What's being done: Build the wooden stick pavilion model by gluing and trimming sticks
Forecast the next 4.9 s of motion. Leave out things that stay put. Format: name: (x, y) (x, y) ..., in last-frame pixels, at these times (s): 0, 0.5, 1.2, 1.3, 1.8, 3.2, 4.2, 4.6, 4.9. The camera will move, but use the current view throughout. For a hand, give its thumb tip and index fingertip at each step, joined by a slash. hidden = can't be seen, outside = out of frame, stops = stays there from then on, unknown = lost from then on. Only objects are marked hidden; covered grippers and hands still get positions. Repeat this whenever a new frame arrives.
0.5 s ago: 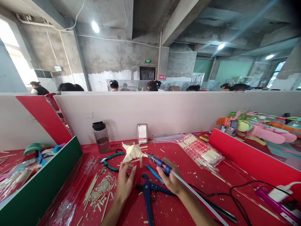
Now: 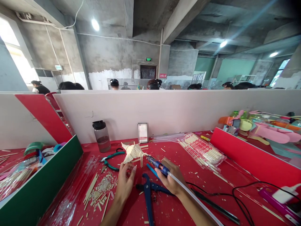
blue hot glue gun: (160, 166) (159, 166) (160, 167) (160, 167) (160, 166) (160, 166) (165, 162) (165, 165) (170, 157)
left hand: (136, 166)/(136, 170) (136, 167)/(136, 171) (135, 166)/(135, 170) (135, 166)/(135, 170) (135, 166)/(135, 170) (135, 166)/(135, 170) (132, 165)/(131, 168) stops
right hand: (157, 168)/(160, 173) (156, 168)/(159, 172) (157, 168)/(159, 172) (157, 169)/(159, 172) (157, 168)/(160, 171) (157, 168)/(160, 172) (162, 165)/(161, 171) (165, 165)/(165, 176) (169, 158)/(168, 166)

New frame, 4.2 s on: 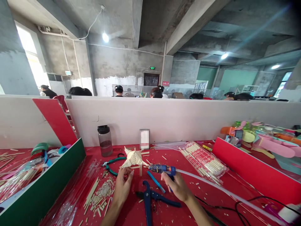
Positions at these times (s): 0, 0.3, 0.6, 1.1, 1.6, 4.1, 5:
blue hot glue gun: (166, 169) (166, 172) (171, 165) (175, 161) (160, 171) (170, 174) hidden
tiny wooden stick piece: hidden hidden hidden hidden (128, 180) hidden (141, 171)
left hand: (134, 170)/(132, 174) (133, 170)/(132, 173) (133, 170)/(131, 173) (133, 170)/(131, 173) (128, 181)/(127, 185) unknown
right hand: (162, 172)/(161, 178) (166, 172)/(166, 184) (170, 165)/(169, 174) (176, 173)/(173, 172) (167, 184)/(162, 179) (173, 183)/(174, 180) (151, 172)/(151, 159)

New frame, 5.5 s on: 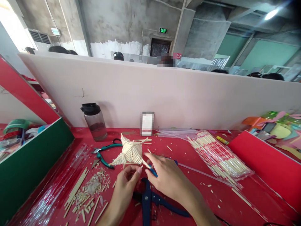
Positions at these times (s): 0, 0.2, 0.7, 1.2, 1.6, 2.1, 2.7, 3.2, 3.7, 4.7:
left hand: (143, 168)/(141, 172) (144, 168)/(143, 173) (143, 167)/(144, 170) (143, 167)/(143, 170) (143, 167)/(143, 169) (142, 167)/(143, 169) (143, 165)/(144, 168) (142, 167)/(142, 168) (143, 165)/(143, 168) (130, 178)/(127, 188)

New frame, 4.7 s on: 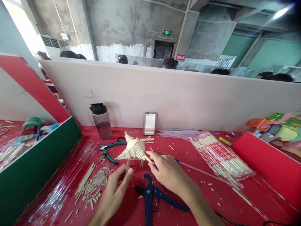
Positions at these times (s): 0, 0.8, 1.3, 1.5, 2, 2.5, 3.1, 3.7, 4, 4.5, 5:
thin wooden stick: hidden hidden hidden hidden hidden hidden hidden hidden (86, 171) (101, 167) (143, 190)
left hand: (134, 171)/(131, 180) (120, 177)/(120, 179) (103, 173)/(111, 171) (101, 174)/(111, 168) (100, 168)/(104, 163) (90, 176)/(101, 164) (83, 175)/(84, 174) (78, 179)/(83, 177) (79, 175)/(84, 173) (99, 176)/(101, 175) (139, 199)/(141, 196)
right hand: (151, 162)/(145, 154) (154, 170)/(158, 176) (159, 191)/(163, 193) (160, 196)/(162, 198) (149, 189)/(146, 194) (153, 186)/(151, 191) (152, 187)/(150, 192) (152, 185)/(151, 192) (153, 186)/(152, 191) (147, 194)/(144, 194) (150, 191)/(148, 187)

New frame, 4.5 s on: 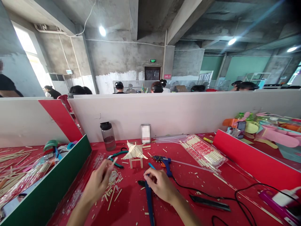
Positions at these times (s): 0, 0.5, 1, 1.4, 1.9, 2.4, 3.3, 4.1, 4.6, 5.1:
dark blue pipe cutter: (148, 187) (148, 187) (148, 187) (148, 187) (149, 186) (149, 183) (141, 180) stops
thin wooden stick: (113, 163) (142, 174) (146, 176) (139, 173) (132, 171) (128, 169) (131, 171) stops
left hand: (114, 168)/(114, 170) (140, 178)/(142, 180) (145, 183)/(148, 186) (140, 177)/(142, 178) (134, 174)/(132, 181) (128, 172)/(127, 169) (133, 173)/(138, 172) (131, 173)/(136, 170) (134, 174)/(138, 169) (133, 172)/(137, 174)
right hand: (145, 177)/(144, 179) (147, 172)/(146, 172) (148, 169)/(147, 172) (148, 171)/(146, 169) (151, 201)/(153, 181) (151, 187)/(144, 179) (144, 183)/(138, 178) (143, 183)/(139, 177) (143, 185)/(139, 179) (144, 181)/(138, 182)

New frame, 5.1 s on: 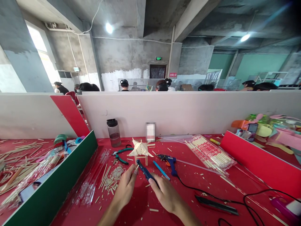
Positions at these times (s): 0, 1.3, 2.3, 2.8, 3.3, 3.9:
right hand: (150, 178)/(144, 178) (149, 179)/(145, 186) (149, 179)/(143, 182) (148, 179)/(146, 190) (148, 179)/(144, 182) (148, 179)/(145, 188)

